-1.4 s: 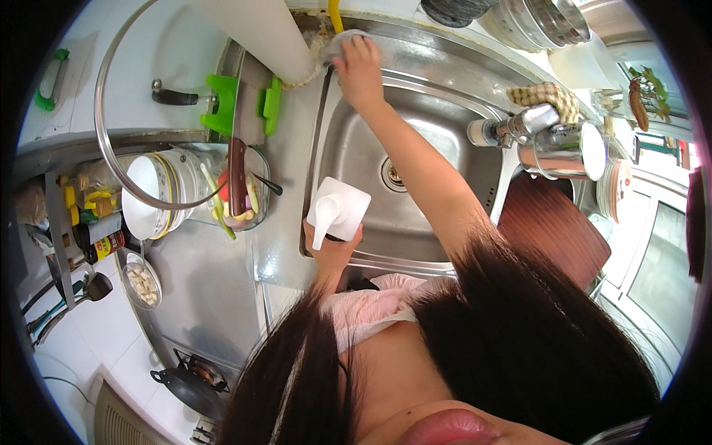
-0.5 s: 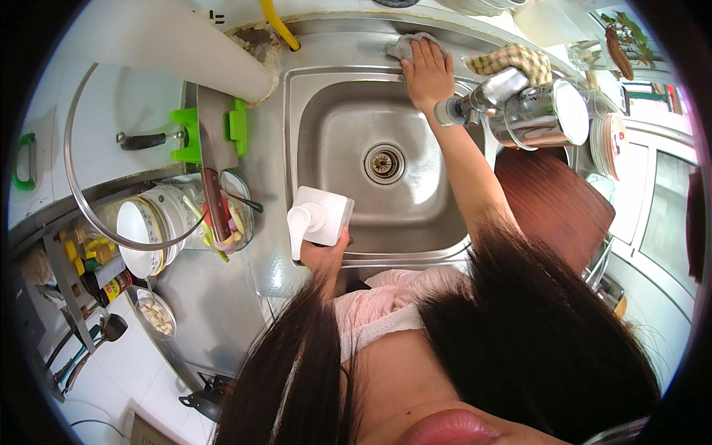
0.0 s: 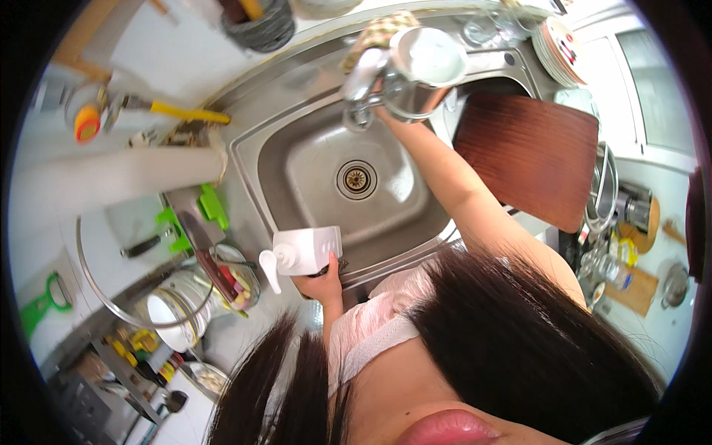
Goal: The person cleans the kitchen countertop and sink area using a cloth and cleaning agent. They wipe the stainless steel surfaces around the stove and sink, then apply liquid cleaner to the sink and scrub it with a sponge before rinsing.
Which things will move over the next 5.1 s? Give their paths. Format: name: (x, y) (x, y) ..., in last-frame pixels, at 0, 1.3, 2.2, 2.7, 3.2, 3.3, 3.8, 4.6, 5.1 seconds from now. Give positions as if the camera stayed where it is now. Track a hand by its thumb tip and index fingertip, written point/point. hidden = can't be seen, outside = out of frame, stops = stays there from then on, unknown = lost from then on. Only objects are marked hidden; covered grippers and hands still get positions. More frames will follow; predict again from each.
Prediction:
gray cleaning cloth: hidden hidden (412, 128) (417, 109) (463, 84) (447, 59) (395, 91) (342, 130) (344, 130)
white pump bottle: (304, 251) (297, 249) (297, 245) (298, 243) (301, 241) stops
right hand: (353, 63)/(360, 45) (344, 94)/(338, 76) (421, 129)/(419, 113) (422, 121)/(417, 106) (466, 89)/(469, 72) (452, 73)/(453, 55) (441, 73)/(436, 55) (352, 116)/(340, 112) (340, 125)/(339, 119)

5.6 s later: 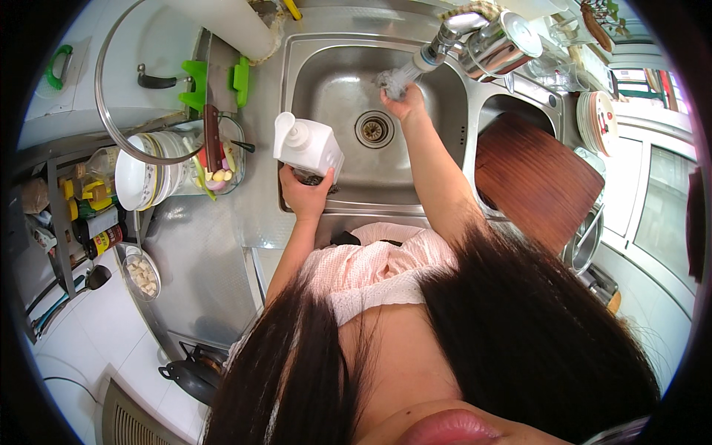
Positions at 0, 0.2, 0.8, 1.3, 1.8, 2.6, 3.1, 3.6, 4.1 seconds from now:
right hand: (403, 78)/(394, 72) (405, 74)/(399, 67) (402, 74)/(392, 69) (395, 78)/(388, 75) (405, 74)/(397, 70) (398, 73)/(391, 67) (401, 71)/(394, 72) (406, 74)/(394, 67) (381, 80)/(385, 75)

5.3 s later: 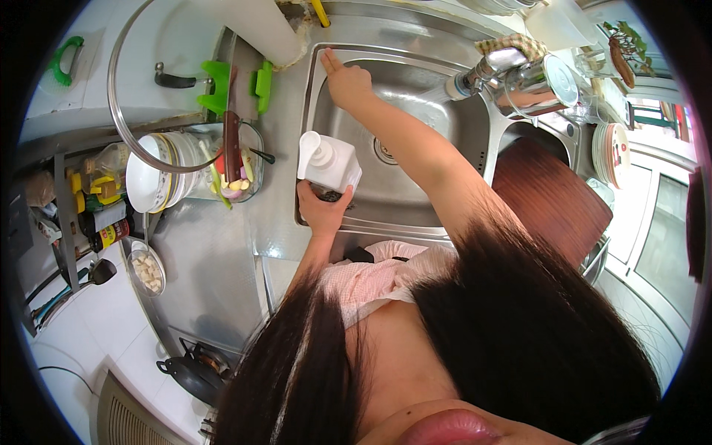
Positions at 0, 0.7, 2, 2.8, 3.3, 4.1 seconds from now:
gray cleaning cloth: hidden (420, 117) (423, 94) (422, 97) (467, 110) (446, 148)
right hand: (340, 83)/(325, 55) (419, 103)/(416, 101) (433, 92)/(418, 83) (427, 86)/(417, 84) (476, 100)/(507, 96) (441, 139)/(443, 133)

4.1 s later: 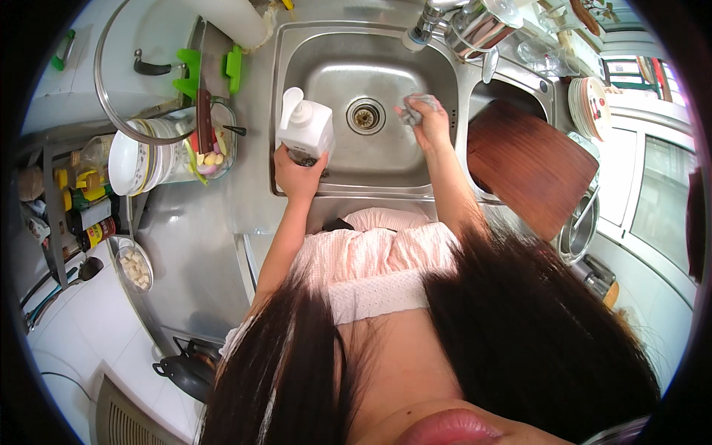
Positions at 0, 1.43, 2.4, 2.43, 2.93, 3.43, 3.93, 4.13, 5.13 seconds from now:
gray cleaning cloth: (415, 109) (404, 153) hidden hidden hidden (411, 117) (412, 100) (411, 104) (397, 130)
white pump bottle: (306, 128) (327, 128) (315, 129) (316, 130) (322, 129) (327, 105) (335, 116) (342, 124) (395, 103)
steel wool scrubber: (305, 158) hidden hidden hidden hidden (338, 149) (340, 161) (338, 171) (353, 131)
left hand: (324, 155)/(289, 142) (332, 157)/(301, 139) (327, 157)/(293, 141) (328, 156)/(294, 141) (330, 156)/(299, 139) (341, 133)/(307, 121) (348, 144)/(312, 132) (344, 156)/(318, 137) (369, 118)/(368, 75)
right hand: (409, 100)/(411, 95) (398, 140)/(400, 139) (396, 108)/(400, 127) (400, 103)/(405, 124) (395, 124)/(397, 133) (414, 99)/(402, 98) (434, 86)/(418, 78) (431, 87)/(413, 80) (409, 113)/(403, 112)

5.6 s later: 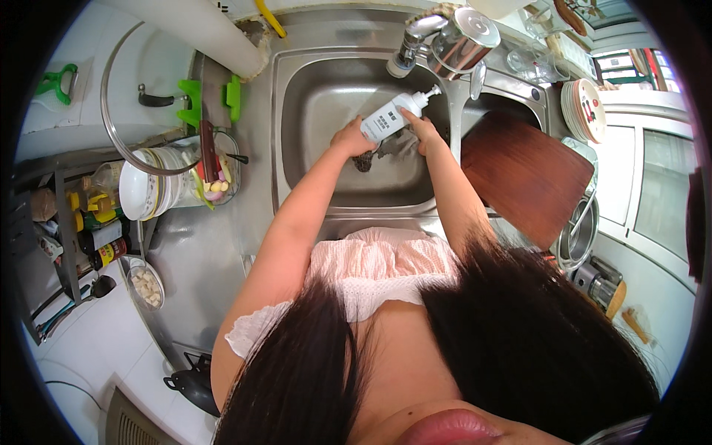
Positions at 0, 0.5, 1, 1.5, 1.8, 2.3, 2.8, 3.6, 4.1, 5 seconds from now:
gray cleaning cloth: (398, 142) (366, 129) (358, 119) (397, 127) (336, 71) (305, 60) (412, 60) (342, 38) (413, 42) hidden
white pump bottle: (390, 118) (355, 126) (351, 143) (324, 163) (338, 165) (340, 163) (340, 162) (337, 161) (331, 155) outside
steel wool scrubber: (363, 160) (342, 172) (341, 170) (319, 182) (329, 183) (331, 179) (330, 178) (325, 179) (325, 178) outside
left hand: (374, 148)/(360, 117) (351, 157)/(333, 133) (345, 152)/(339, 138) (323, 173)/(321, 160) (335, 174)/(332, 161) (340, 178)/(338, 162) (338, 174)/(334, 158) (337, 179)/(332, 162) (328, 171)/(326, 156) outside
right hand: (400, 111)/(419, 118) (363, 146)/(367, 105) (366, 153)/(349, 119) (395, 116)/(389, 113) (320, 93)/(325, 94) (293, 79)/(306, 80) (406, 76)/(409, 75) (329, 45)/(335, 49) (410, 45)/(415, 48) (412, 46)/(413, 50)

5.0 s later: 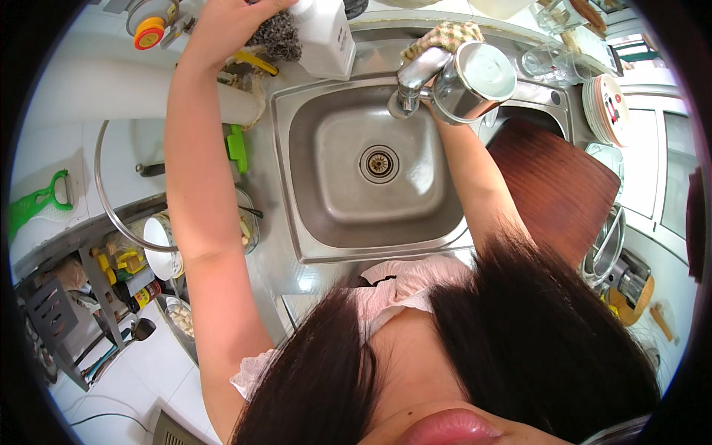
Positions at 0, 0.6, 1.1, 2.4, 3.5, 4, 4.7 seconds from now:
gray cleaning cloth: hidden hidden hidden (363, 47) hidden (481, 109) (494, 150)
white pump bottle: (325, 37) (332, 42) (315, 33) (288, 42) stops
steel wool scrubber: (276, 38) (314, 78) (331, 76) (319, 91) (341, 173) (343, 195) (357, 209)
left hand: outside (327, 41)/(272, 15) (333, 49)/(259, 26) (322, 62)/(274, 54) (343, 148)/(296, 116) (345, 169)/(303, 135) (363, 184)/(328, 149)
right hand: (414, 61)/(416, 64) (387, 111)/(390, 109) (398, 83)/(402, 83) (365, 66)/(363, 65) (425, 72)/(423, 67) (466, 114)/(471, 117) (494, 153)/(496, 150)

